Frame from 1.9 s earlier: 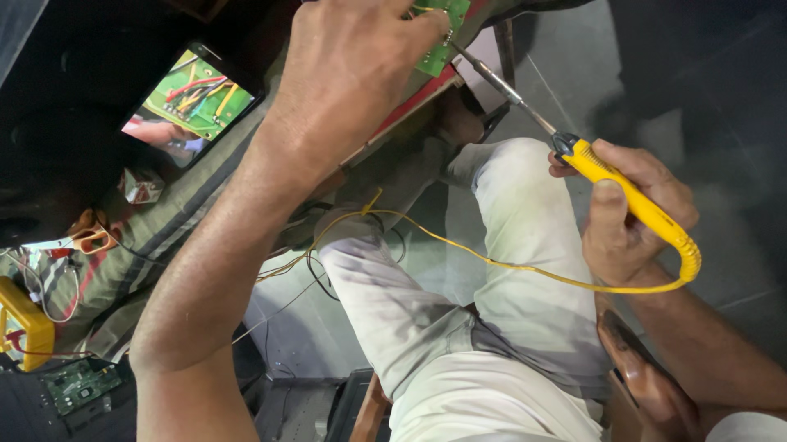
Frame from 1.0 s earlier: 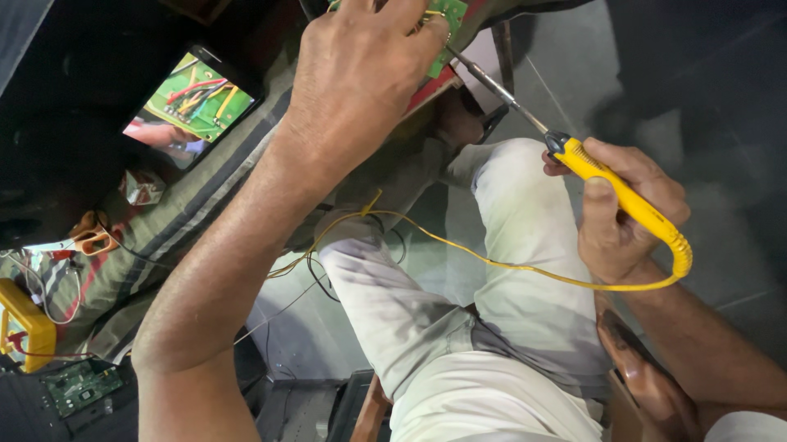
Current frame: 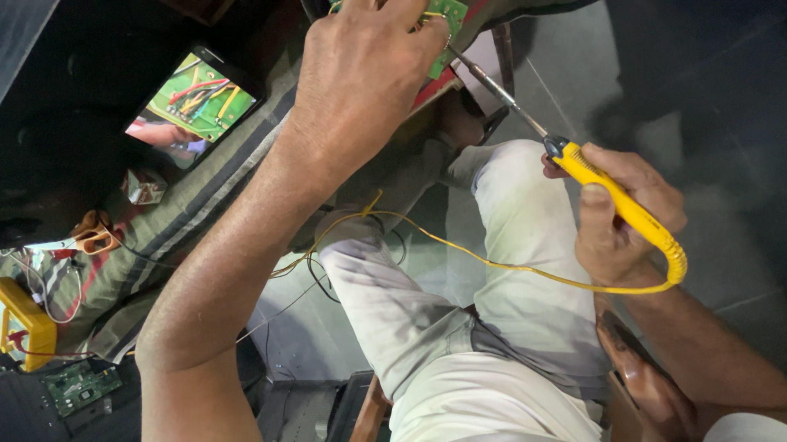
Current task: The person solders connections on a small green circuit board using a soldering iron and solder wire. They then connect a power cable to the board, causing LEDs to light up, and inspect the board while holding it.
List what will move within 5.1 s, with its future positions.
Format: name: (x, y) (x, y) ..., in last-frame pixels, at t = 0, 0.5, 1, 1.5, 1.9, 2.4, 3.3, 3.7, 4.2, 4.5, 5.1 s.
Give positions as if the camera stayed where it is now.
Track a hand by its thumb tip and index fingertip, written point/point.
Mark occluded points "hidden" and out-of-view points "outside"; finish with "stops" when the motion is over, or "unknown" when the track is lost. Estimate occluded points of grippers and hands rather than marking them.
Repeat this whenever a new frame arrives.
yellow soldering iron: (578, 165) (583, 171) (616, 187) (619, 168) hidden hidden (642, 155) (638, 154) (569, 43) (525, 29) (516, 33)
small green circuit board with wires: (445, 32) (451, 37) (456, 45) (440, 41) (409, 15) (408, 3) (421, 50) (437, 53) (432, 69) (430, 65) (427, 57)
left hand: (411, 55)/(420, 38) (415, 59)/(424, 45) (418, 67)/(425, 55) (422, 75)/(423, 57) (427, 45)/(423, 30) (430, 37)/(426, 35) (394, 56)/(409, 31) (417, 59)/(415, 40) (424, 57)/(423, 38) (434, 54)/(432, 45) (440, 47)/(439, 37)
right hand: (590, 180)/(587, 148) (595, 188)/(589, 157) (633, 209)/(626, 168) (644, 183)/(631, 159) (676, 181)/(635, 144) (654, 199)/(621, 150) (667, 180)/(656, 149) (670, 179)/(658, 148) (531, 70)/(532, 54) (465, 71)/(488, 52) (452, 77)/(480, 53)

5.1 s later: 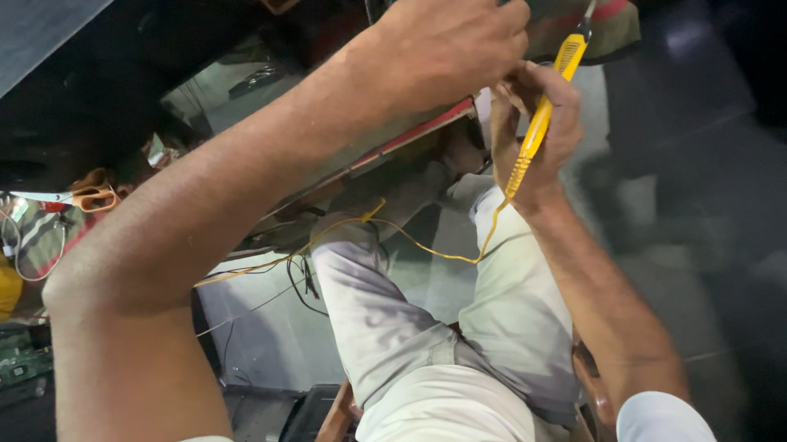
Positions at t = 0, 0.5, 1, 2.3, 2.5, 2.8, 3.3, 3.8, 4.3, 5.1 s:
yellow soldering iron: (568, 59) (571, 55) (570, 55) (583, 29) (581, 22) (574, 24) (580, 31) (580, 31) (582, 32) (597, 45)
small green circuit board with wires: (482, 64) (482, 56) (474, 55) (482, 59) (481, 60) (480, 57) (479, 58) (482, 60) (489, 49) (494, 46)
left hand: (490, 60)/(492, 50) (473, 52)/(479, 33) (460, 45)/(473, 31) (466, 53)/(487, 34) (465, 53)/(483, 35) (469, 52)/(481, 36) (467, 51)/(475, 41) (464, 71)/(476, 47) (469, 69)/(470, 58) (467, 68)/(479, 52)
right hand: (497, 91)/(531, 72) (491, 88)/(530, 65) (498, 89)/(536, 68) (493, 66)/(540, 36) (496, 57)/(537, 30) (495, 59)/(530, 41) (485, 78)/(543, 42) (483, 80)/(544, 43) (488, 77)/(550, 38) (529, 71)/(561, 53)

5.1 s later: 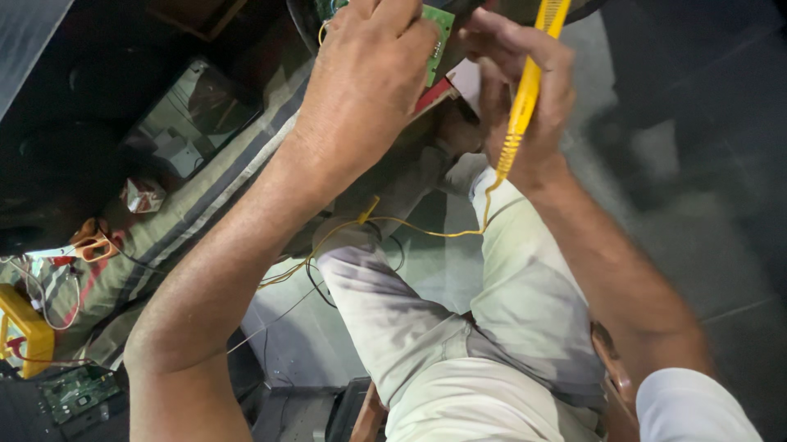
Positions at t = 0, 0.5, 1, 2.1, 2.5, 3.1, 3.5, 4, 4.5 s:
yellow soldering iron: (550, 17) (641, 98) (613, 142) (595, 141) (588, 145) (599, 137) (610, 135) (666, 131) (686, 152)
small green circuit board with wires: (434, 39) (437, 34) (438, 37) (439, 30) (437, 30) (436, 26) (437, 25) (435, 16) (393, 26)
left hand: (410, 68)/(418, 49) (412, 70)/(423, 48) (410, 69)/(424, 45) (419, 68)/(432, 39) (415, 65)/(425, 43) (415, 60)/(425, 37) (416, 61)/(426, 38) (418, 71)/(423, 43) (244, 138)/(194, 120)
right hand: (481, 58)/(509, 33) (676, 175)/(676, 85) (637, 151)/(630, 127) (613, 152)/(610, 128) (605, 155)/(601, 131) (623, 150)/(615, 127) (640, 148)/(629, 127) (702, 160)/(667, 135) (741, 208)/(682, 184)

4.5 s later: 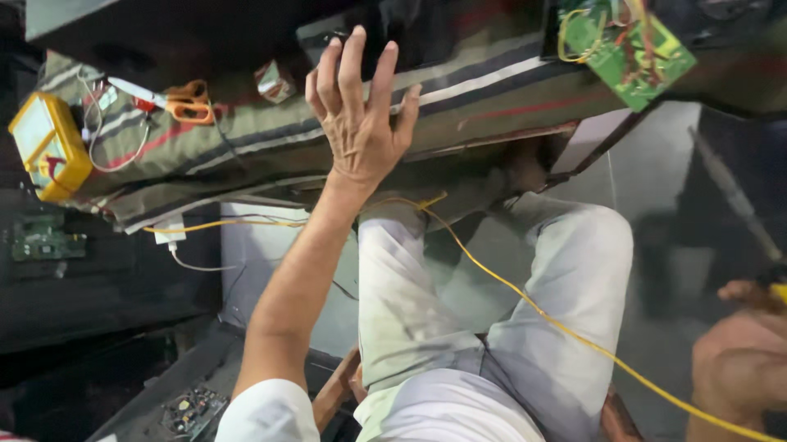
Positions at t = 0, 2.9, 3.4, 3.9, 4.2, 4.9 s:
yellow soldering iron: (778, 289) (644, 333) (635, 330) stops
right hand: outside/(758, 314) (679, 356)/(645, 346) (672, 353)/(649, 329) (674, 354)/(643, 341) (672, 351)/(648, 329) (676, 353)/(645, 333)

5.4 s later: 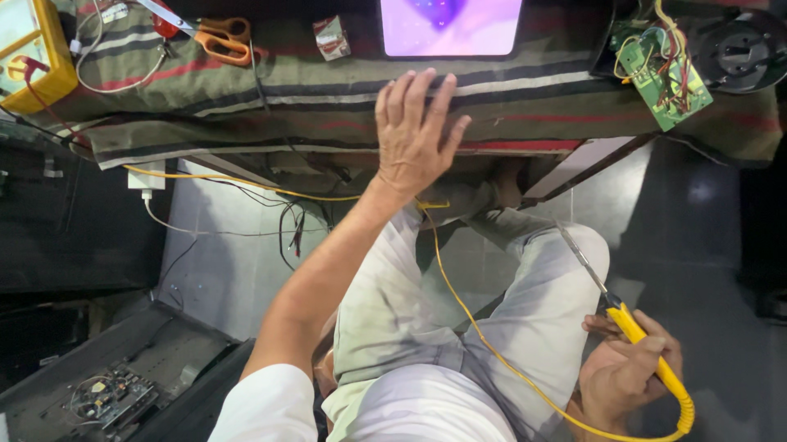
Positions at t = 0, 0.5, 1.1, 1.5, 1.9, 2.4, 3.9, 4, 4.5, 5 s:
left hand: (464, 117)/(451, 75) (443, 89)/(418, 47) (422, 93)/(399, 61) (431, 90)/(418, 43) (436, 83)/(419, 18) (434, 78)/(412, 21) (448, 104)/(445, 81) (450, 102)/(447, 83) (448, 96)/(448, 80) (447, 96)/(447, 80)

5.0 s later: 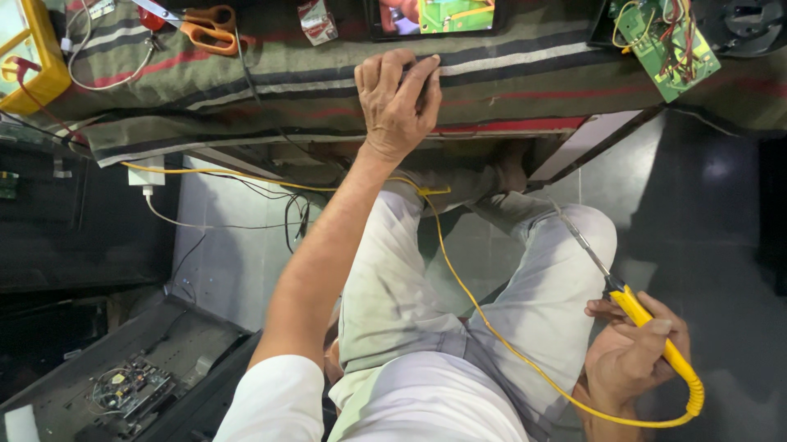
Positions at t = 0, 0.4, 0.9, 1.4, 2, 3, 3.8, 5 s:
left hand: (435, 75)/(434, 57) (437, 70)/(437, 50) (436, 58)/(431, 25) (436, 52)/(426, 13) (436, 51)/(424, 11) (436, 49)/(422, 9) (435, 49)/(418, 7) (438, 37)/(423, 0)

